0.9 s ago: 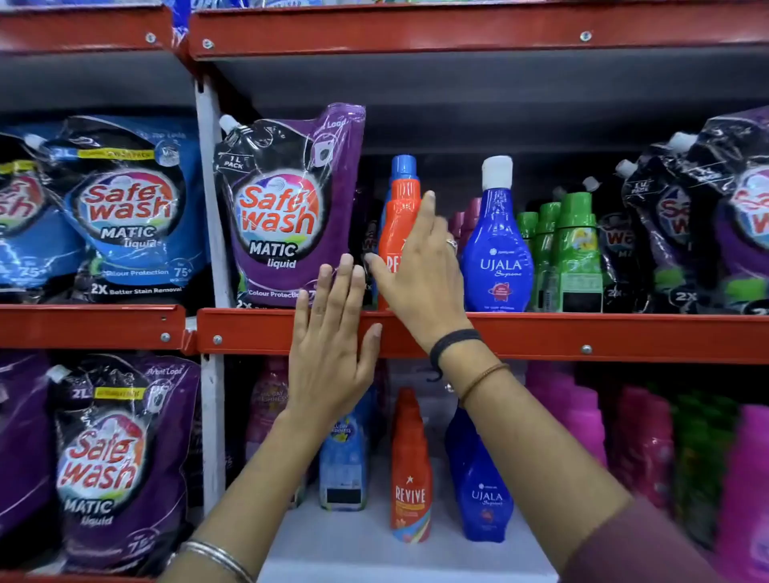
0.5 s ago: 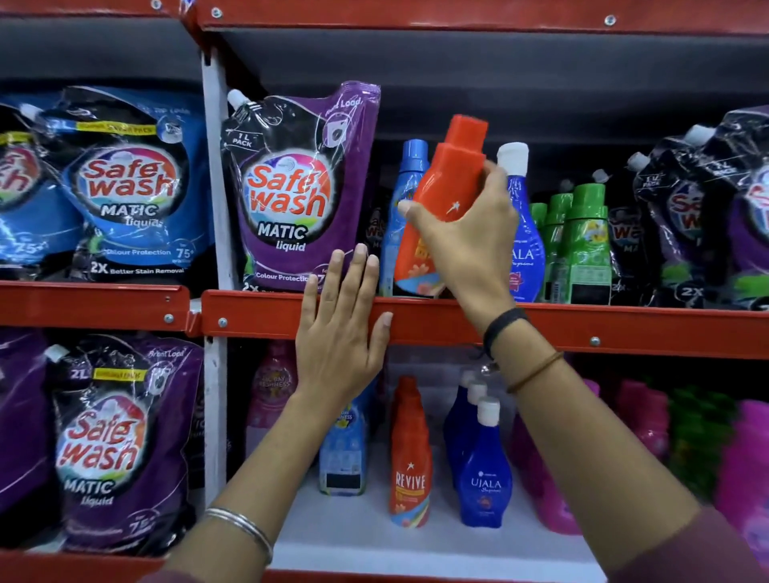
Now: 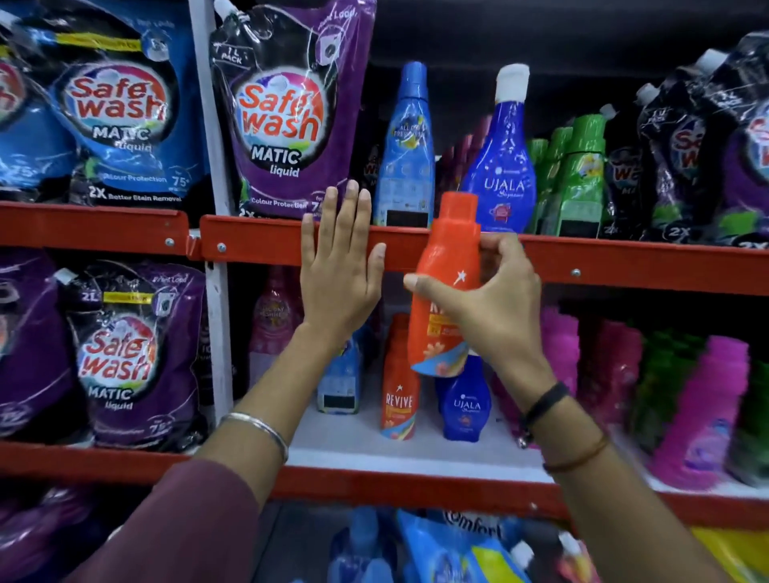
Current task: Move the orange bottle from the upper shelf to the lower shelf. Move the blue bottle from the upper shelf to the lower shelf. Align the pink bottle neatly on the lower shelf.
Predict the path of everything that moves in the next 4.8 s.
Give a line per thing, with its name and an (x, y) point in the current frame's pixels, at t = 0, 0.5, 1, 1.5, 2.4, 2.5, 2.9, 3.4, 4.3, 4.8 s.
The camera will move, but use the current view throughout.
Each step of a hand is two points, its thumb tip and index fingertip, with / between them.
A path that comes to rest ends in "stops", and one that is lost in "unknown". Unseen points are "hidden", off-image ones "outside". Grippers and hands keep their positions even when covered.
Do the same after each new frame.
orange Revive bottle: (445, 286) (412, 400) (399, 415) (403, 421) stops
blue Ujala bottle with white cap: (501, 162) (501, 162) (501, 162) (501, 162) (558, 137) (562, 148) (534, 305) (488, 410) (482, 423) (482, 423)
left hand: (376, 240)/(357, 192) (376, 243)/(358, 195) (376, 243)/(359, 195) (389, 249)/(370, 196) (448, 242)/(429, 194) (447, 242)/(428, 194) (445, 245)/(426, 197) (443, 245)/(426, 197) (474, 245)/(445, 194) (493, 247)/(467, 196)
right hand: (407, 276)/(464, 243) (385, 395)/(426, 370) (372, 413)/(415, 384) (451, 310)/(484, 295) (548, 117)/(563, 119) (559, 127)/(566, 131) (526, 298)/(528, 278) (479, 411)/(490, 387) (609, 389)/(630, 374) (673, 424)/(728, 421)

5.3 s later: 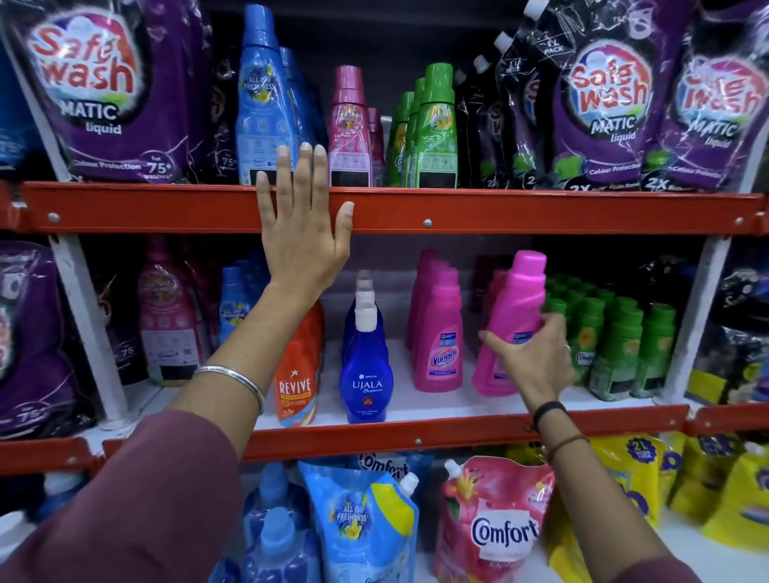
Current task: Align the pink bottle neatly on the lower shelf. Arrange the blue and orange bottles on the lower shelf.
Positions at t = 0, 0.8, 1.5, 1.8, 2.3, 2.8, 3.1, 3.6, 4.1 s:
pink Vanish bottle: (512, 325) (443, 349) (449, 350) stops
left hand: (345, 199)/(313, 147) (345, 200)/(314, 151) (439, 362)/(420, 336) (444, 369)/(427, 346) (438, 370)/(432, 346) (342, 380)/(337, 355) (334, 365)/(355, 349) (316, 369)/(334, 344) (244, 365)/(271, 353)
right hand: (482, 332)/(537, 326) (417, 355)/(471, 349) (502, 358)/(475, 356) (504, 360)/(471, 360) (512, 361)/(478, 360) (431, 366)/(401, 360) (429, 366)/(390, 364) (422, 372)/(395, 363) (321, 367)/(308, 361)

